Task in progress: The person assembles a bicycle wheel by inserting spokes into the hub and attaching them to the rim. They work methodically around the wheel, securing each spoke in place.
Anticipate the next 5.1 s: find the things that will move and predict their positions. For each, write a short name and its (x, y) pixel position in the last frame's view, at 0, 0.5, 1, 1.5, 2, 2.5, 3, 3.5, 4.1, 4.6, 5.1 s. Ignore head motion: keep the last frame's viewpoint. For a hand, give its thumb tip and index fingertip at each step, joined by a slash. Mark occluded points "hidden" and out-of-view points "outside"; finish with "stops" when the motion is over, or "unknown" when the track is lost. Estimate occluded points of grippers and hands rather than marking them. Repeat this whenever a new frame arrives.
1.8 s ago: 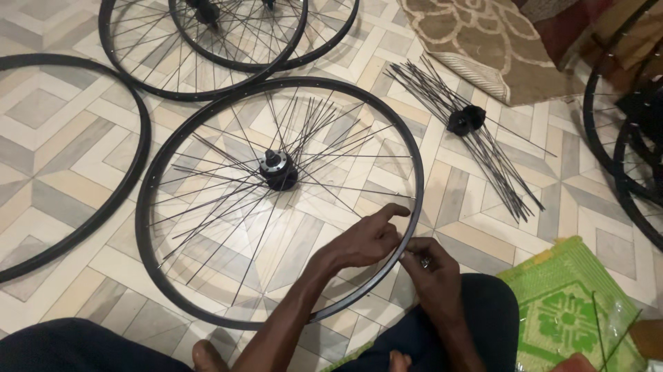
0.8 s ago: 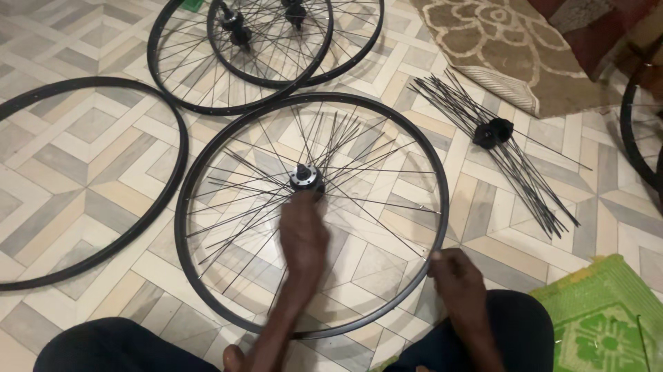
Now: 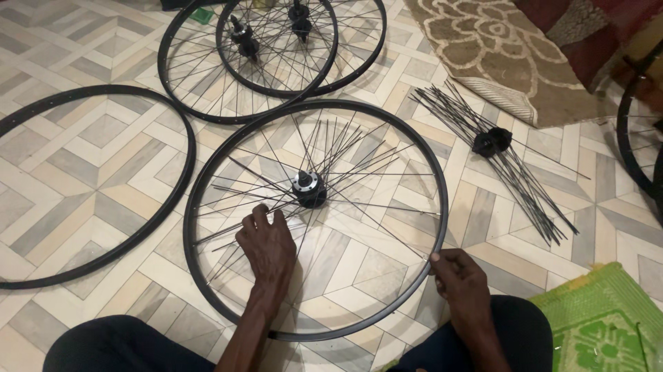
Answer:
partly laced black bicycle wheel: (314, 214) (314, 212) (314, 211) (314, 212) (313, 213) (309, 210) (305, 208) (305, 205) stops
handful of small silver spoke nipples: hidden hidden hidden hidden hidden hidden hidden hidden (433, 209) (459, 230) hidden
left hand: (281, 225)/(279, 216) (305, 203)/(296, 196) (296, 219)/(285, 220) (307, 234)/(294, 237) (293, 250)/(290, 244) (331, 226)/(328, 222) (377, 241)/(350, 228) (414, 258)/(418, 256) (413, 251)/(420, 243) (410, 245)/(419, 239) (410, 236)/(413, 230)
right hand: (435, 256)/(432, 261) (434, 255)/(433, 266) (435, 255)/(434, 263) (436, 256)/(432, 263) (434, 255)/(432, 265) (435, 245)/(435, 254) (443, 222)/(440, 228) (449, 210)/(445, 216) (416, 207)/(419, 203) (461, 214)/(458, 212) (433, 251)/(437, 244)

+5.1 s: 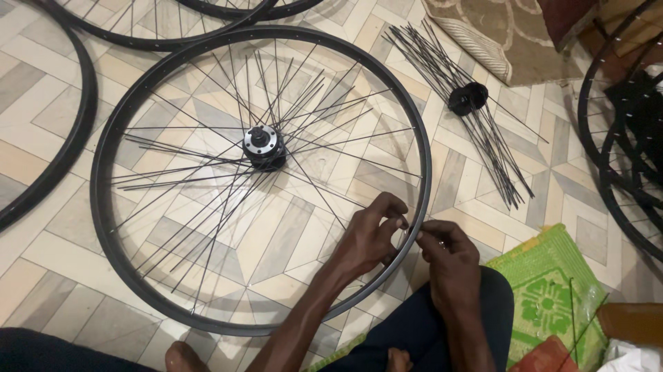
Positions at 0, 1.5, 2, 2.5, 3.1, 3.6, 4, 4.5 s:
partly laced black bicycle wheel: (262, 176) (284, 182) (288, 183) (285, 182) (286, 182) (283, 174) (284, 174) (276, 179)
left hand: (398, 221)/(400, 213) (424, 234)/(422, 210) (424, 227)/(423, 202) (419, 231)/(422, 199) (391, 210)/(392, 187) (107, 167)/(97, 166) (96, 172)/(102, 158) (124, 186)/(87, 167)

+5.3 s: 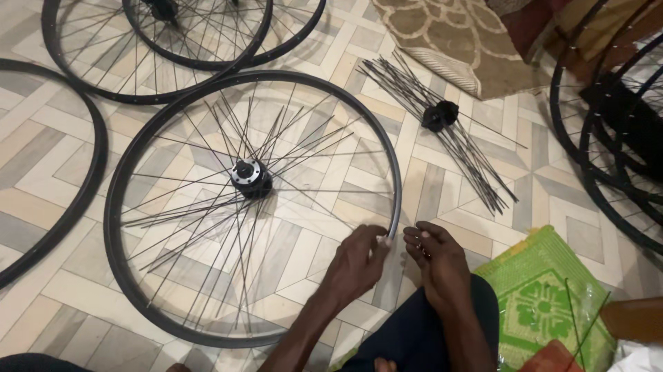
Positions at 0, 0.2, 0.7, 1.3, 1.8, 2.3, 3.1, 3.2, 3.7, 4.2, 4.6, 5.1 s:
partly laced black bicycle wheel: (253, 203) (251, 201) (250, 198) (250, 198) (249, 196) (251, 198) (258, 200) (258, 200) (255, 202) (259, 201) (266, 199) (262, 193)
left hand: (389, 239)/(385, 228) (378, 228)/(386, 216) (374, 216)/(377, 204) (373, 216)/(376, 210) (373, 218)/(376, 214) (375, 216)/(373, 214) (384, 222)/(388, 196) (381, 217)/(387, 195) (387, 227)/(391, 192) (380, 232)/(381, 205) (186, 177)/(185, 166) (97, 171)/(95, 167)
right hand: (425, 233)/(419, 226) (421, 231)/(418, 229) (400, 233)/(397, 226) (394, 240)/(395, 235) (392, 238)/(394, 233) (394, 233)/(393, 230) (393, 239)/(393, 230) (394, 238)/(394, 231) (391, 241)/(391, 233) (394, 239)/(392, 236) (390, 226)/(390, 229) (401, 217)/(398, 214)

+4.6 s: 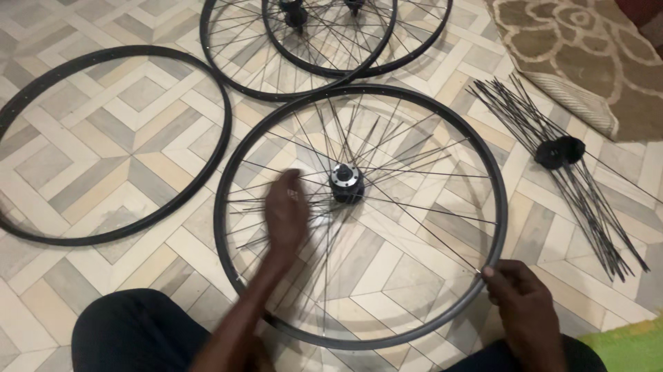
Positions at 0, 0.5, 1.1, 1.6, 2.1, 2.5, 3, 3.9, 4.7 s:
partly laced black bicycle wheel: (357, 211) (356, 205) (357, 205) (363, 203) (358, 208) (353, 217) (357, 224) stops
left hand: (297, 178)/(297, 168) (224, 158)/(222, 153) (226, 171)/(221, 164) (251, 127)/(253, 121) (254, 128)/(247, 121) (331, 212)/(319, 188) (337, 203)/(329, 170) (337, 240)/(325, 223) (360, 268)/(345, 229)
right hand: (488, 271)/(485, 274) (499, 263)/(495, 258) (498, 260)/(491, 257) (506, 261)/(505, 257) (501, 260)/(493, 260) (501, 271)/(494, 269) (479, 287)/(475, 304) (488, 296)/(487, 297) (489, 292)/(487, 292)

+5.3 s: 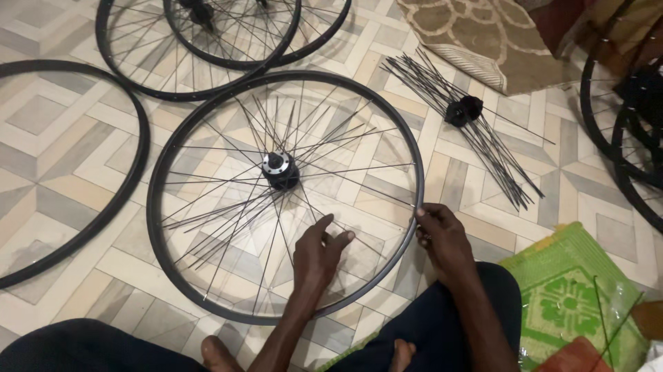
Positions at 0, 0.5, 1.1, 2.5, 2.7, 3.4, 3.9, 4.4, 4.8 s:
left hand: (350, 237)/(334, 225) (369, 249)/(371, 237) (390, 236)/(399, 229) (392, 222)/(396, 218) (393, 221)/(397, 217) (391, 224)/(395, 220) (393, 227)/(392, 222) (398, 232)/(397, 217) (404, 230)/(405, 202)
right hand: (419, 212)/(417, 211) (428, 205)/(422, 208) (435, 223)/(433, 221) (410, 242)/(414, 234) (410, 239)/(414, 233) (408, 240)/(412, 235) (409, 240)/(407, 238) (407, 246)/(406, 236) (409, 246)/(409, 237)

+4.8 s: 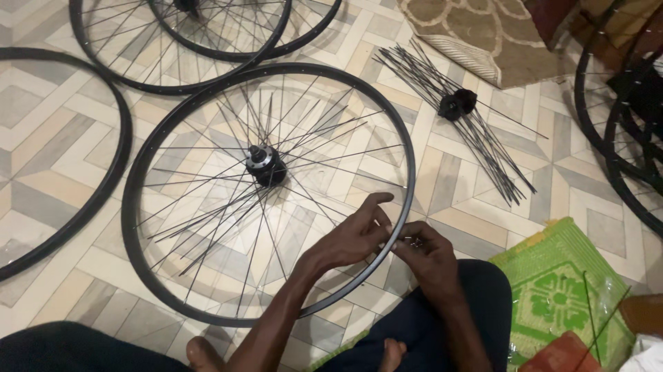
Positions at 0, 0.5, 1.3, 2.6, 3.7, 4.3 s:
left hand: (390, 230)/(392, 201) (387, 228)/(394, 204) (380, 221)/(369, 231) (391, 219)/(382, 226) (381, 227)/(385, 222) (381, 223)/(383, 220)
right hand: (397, 246)/(397, 237) (394, 245)/(396, 238) (394, 243)/(395, 238) (403, 235)/(402, 228) (410, 239)/(407, 232) (395, 247)/(397, 241)

